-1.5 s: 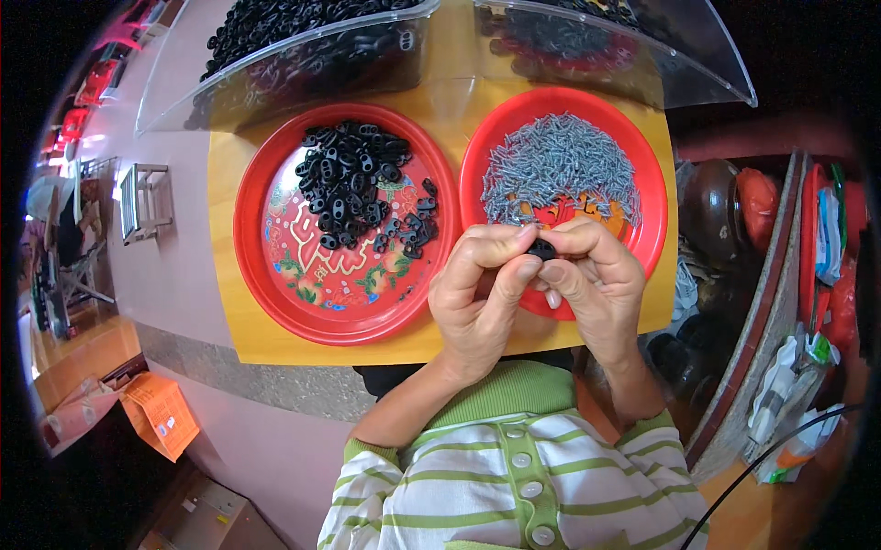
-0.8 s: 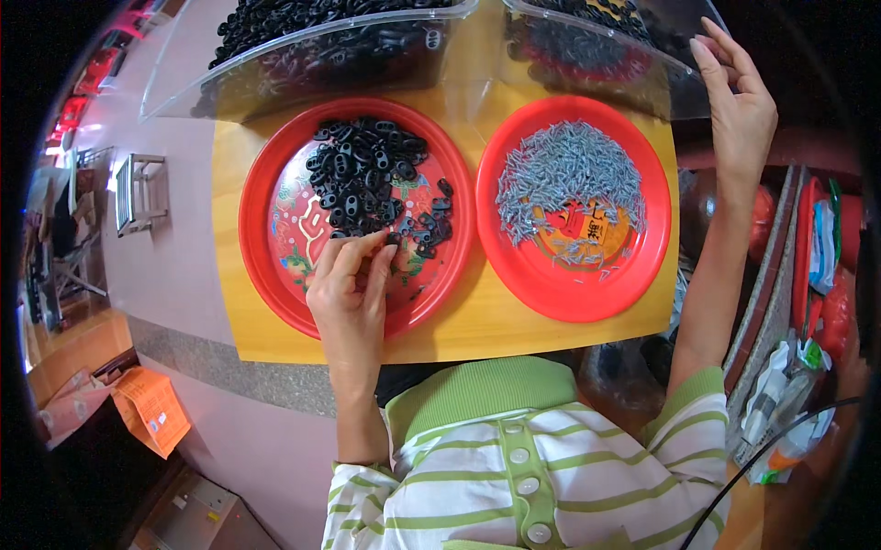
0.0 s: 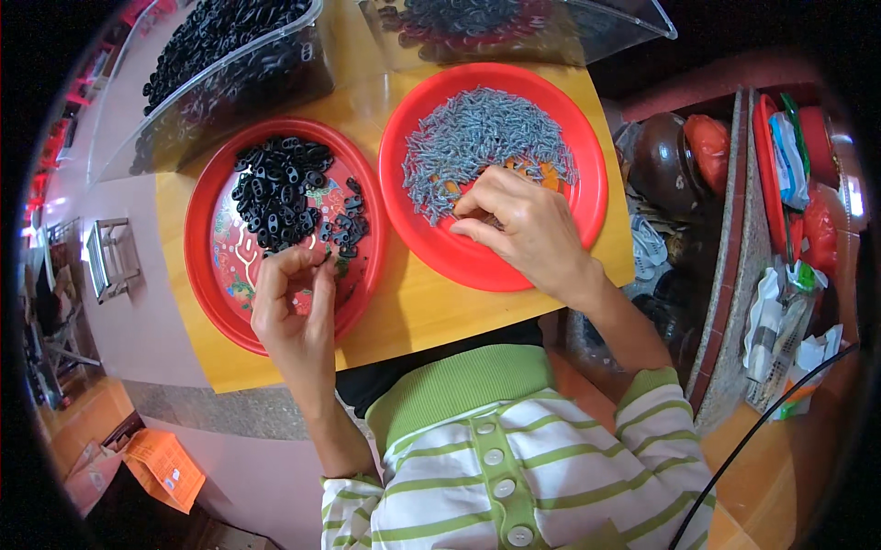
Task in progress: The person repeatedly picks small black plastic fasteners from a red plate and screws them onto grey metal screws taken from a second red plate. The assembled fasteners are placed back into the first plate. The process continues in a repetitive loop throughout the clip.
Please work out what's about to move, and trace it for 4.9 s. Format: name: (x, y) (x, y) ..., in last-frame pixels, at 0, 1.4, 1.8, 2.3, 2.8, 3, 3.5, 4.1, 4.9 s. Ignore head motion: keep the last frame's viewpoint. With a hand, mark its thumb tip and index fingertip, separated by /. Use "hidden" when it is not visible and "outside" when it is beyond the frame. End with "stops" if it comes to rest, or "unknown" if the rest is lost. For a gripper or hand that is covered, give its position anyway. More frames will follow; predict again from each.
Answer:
small black plastic insert: (326, 256) (442, 231) (433, 234) (435, 235) (428, 230) (428, 233) (424, 237) (355, 259) (352, 261)
small grey metal spring: hidden (454, 232) (446, 228) (445, 232) (443, 230) (441, 229) (443, 236) (389, 251) (395, 249)
left hand: (329, 266)/(317, 259) (438, 242)/(442, 230) (425, 242)/(435, 231) (429, 245)/(438, 237) (426, 240)/(438, 235) (424, 241)/(437, 235) (426, 241)/(437, 239) (379, 265)/(380, 252) (383, 263)/(385, 250)
right hand: (469, 225)/(480, 217) (469, 226)/(463, 218) (468, 224)/(457, 218) (461, 229)/(456, 227) (459, 232)/(447, 219) (459, 231)/(449, 219) (457, 234)/(450, 227) (328, 182)/(317, 165) (334, 182)/(322, 167)

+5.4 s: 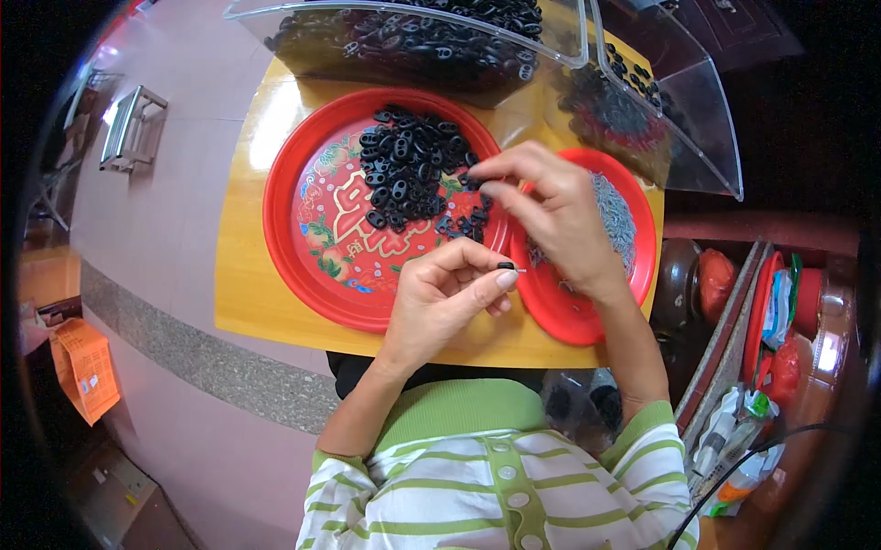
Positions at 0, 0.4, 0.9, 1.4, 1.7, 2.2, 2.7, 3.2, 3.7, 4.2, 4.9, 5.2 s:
small black plastic insert: (505, 265) (470, 245) (452, 243) (450, 226) (435, 222) (429, 220) (476, 253) (488, 259) (505, 268) stops
small grey metal spring: (520, 271) (484, 246) (465, 244) (462, 227) (446, 222) (440, 221) (489, 254) (500, 260) (517, 268) (510, 265) stops
black oval plastic shell: (471, 180) (479, 220) (507, 188) (523, 221) (504, 246) (506, 262) (515, 257) (520, 256) (533, 259) (529, 259) stops
left hand: (506, 276)/(508, 269) (469, 259)/(469, 242) (457, 250)/(456, 239) (451, 234)/(452, 231) (443, 229)/(441, 223) (432, 228)/(428, 221) (479, 261)/(478, 250) (487, 267)/(489, 257) (505, 275)/(507, 264) stops
right hand: (496, 185)/(489, 169) (500, 216)/(487, 202) (530, 189)/(509, 170) (541, 229)/(523, 207) (519, 255)/(510, 241) (525, 268)/(517, 251) (528, 270)/(525, 248) (528, 269)/(531, 247) (541, 267)/(548, 241) (537, 269)/(536, 247) (540, 274)/(530, 251) (541, 272)/(530, 250)

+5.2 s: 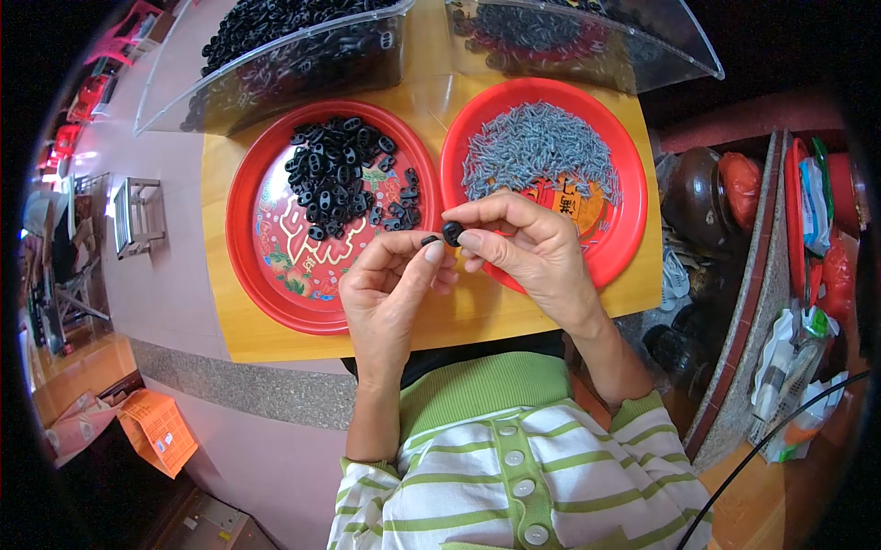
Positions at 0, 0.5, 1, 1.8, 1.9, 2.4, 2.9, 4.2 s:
black oval plastic shell: (453, 232) (450, 232) (440, 233) (441, 223) (450, 221) (481, 246) (590, 58) hidden
left hand: (433, 246)/(434, 240) (427, 247)/(436, 234) (427, 246)/(435, 231) (407, 228)/(422, 216) (418, 223)/(428, 203) (473, 257)/(469, 231) (394, 211)/(387, 173) (392, 198)/(393, 191)
right hand: (471, 236)/(454, 217) (470, 237)/(455, 218) (459, 239)/(448, 225) (453, 242)/(459, 203) (458, 244)/(466, 208) (480, 270)/(490, 241) (586, 83)/(589, 55) (527, 216)/(536, 209)

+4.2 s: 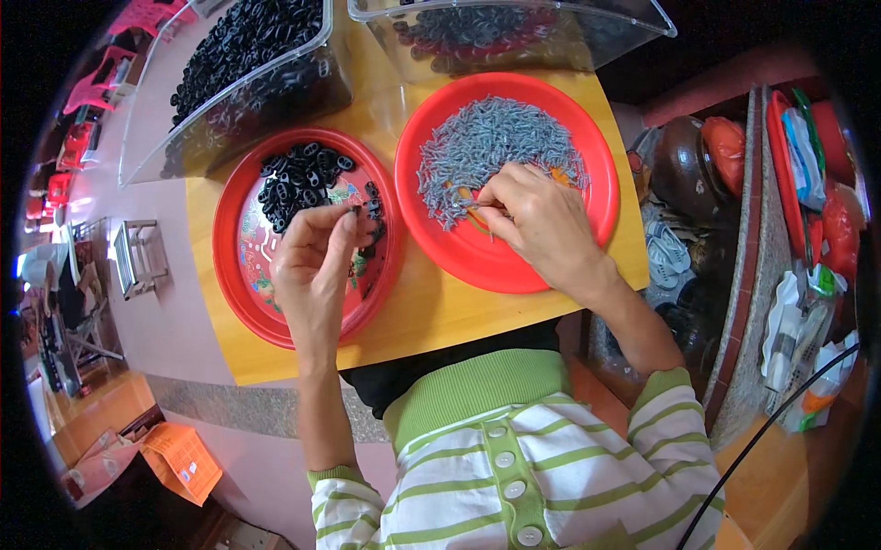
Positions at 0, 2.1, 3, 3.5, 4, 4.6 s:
small black plastic insert: (355, 210) (467, 224) (474, 226) (468, 227) (455, 224) (459, 237)
small grey metal spring: (469, 203) (477, 221) (480, 223) (475, 227) (490, 220) (477, 259)
left hand: (351, 216)/(353, 208) (466, 236)/(462, 216) (472, 237)/(466, 222) (462, 234)/(464, 227) (455, 232)/(454, 210) (450, 240)/(451, 230)
right hand: (491, 212)/(499, 204) (492, 214)/(484, 214) (494, 221)/(489, 221) (491, 230)/(485, 220) (503, 223)/(505, 219) (493, 264)/(493, 249)

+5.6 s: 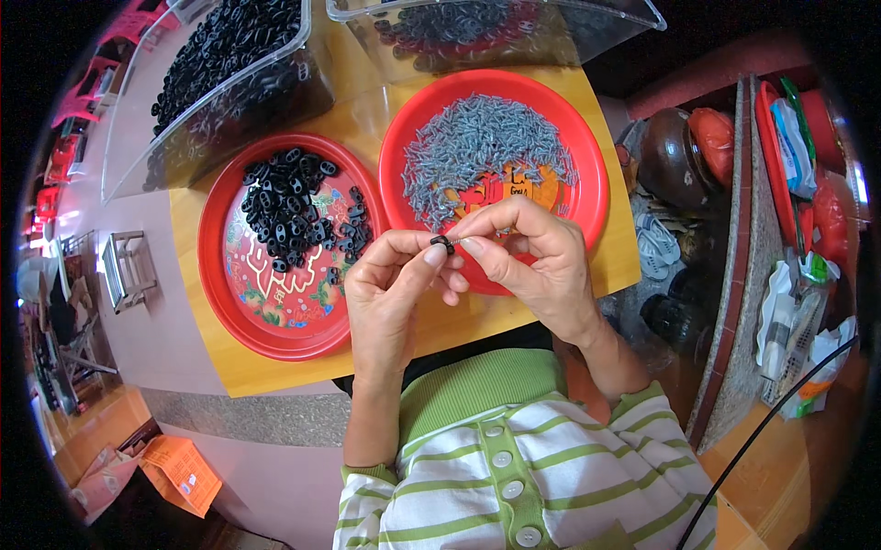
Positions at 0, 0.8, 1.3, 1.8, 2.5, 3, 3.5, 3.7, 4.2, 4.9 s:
small black plastic insert: hidden (448, 239) (427, 248) (385, 270) (364, 268) (360, 249) (398, 239) stops
small grey metal spring: (456, 241) (461, 238) (442, 247) (399, 269) (378, 264) (395, 250) (412, 236) stops
black oval plastic shell: hidden hidden hidden hidden (308, 222) (370, 232) (425, 217) (438, 212) (426, 220) (420, 224)
right hand: (475, 245)/(472, 235) (476, 239)/(474, 231) (456, 246)/(452, 236) (299, 232)/(288, 223) (321, 227)/(315, 213) (395, 234)/(381, 219) (442, 222)/(433, 198) (457, 216)/(443, 201) (447, 222)/(434, 210) (439, 233)/(427, 216)

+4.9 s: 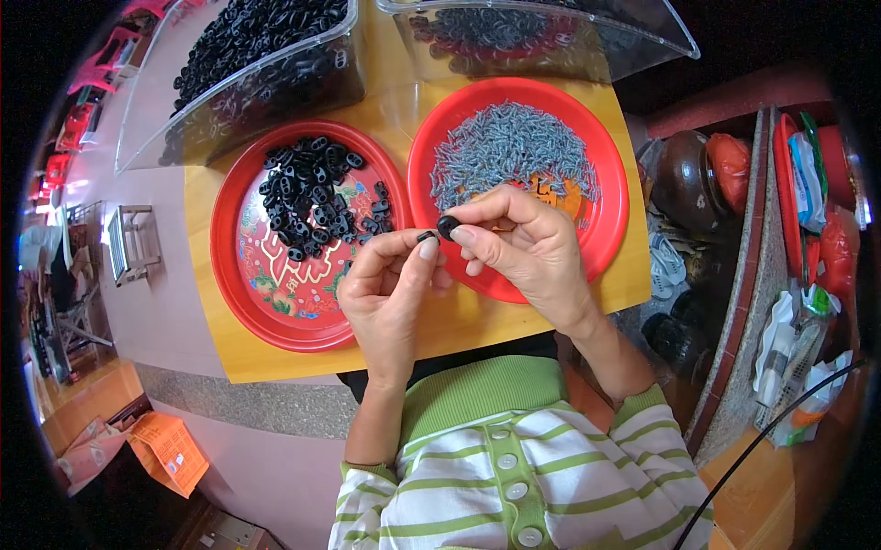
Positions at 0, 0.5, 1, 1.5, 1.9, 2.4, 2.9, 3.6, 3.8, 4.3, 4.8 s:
black oval plastic shell: (449, 227) (452, 227) (451, 230) (449, 232) (439, 236) (439, 237) (461, 240) (470, 257) (466, 258) (455, 213) hidden
left hand: (424, 246)/(426, 237) (431, 247)/(431, 238) (434, 247)/(433, 239) (438, 250)/(442, 236) (415, 244)/(423, 246) (410, 242)/(427, 238) (432, 247)/(440, 243) (456, 269)/(452, 230) (457, 272)/(451, 241) (416, 255)/(410, 218) (349, 278)/(340, 259)
right hand: (467, 237)/(456, 219) (472, 236)/(460, 218) (471, 237)/(459, 219) (472, 238)/(460, 226) (455, 253)/(450, 225) (452, 260)/(455, 218) (474, 258)/(476, 222) (479, 281)/(485, 246) (475, 282)/(480, 251) (473, 217)/(475, 191) (614, 5)/outside

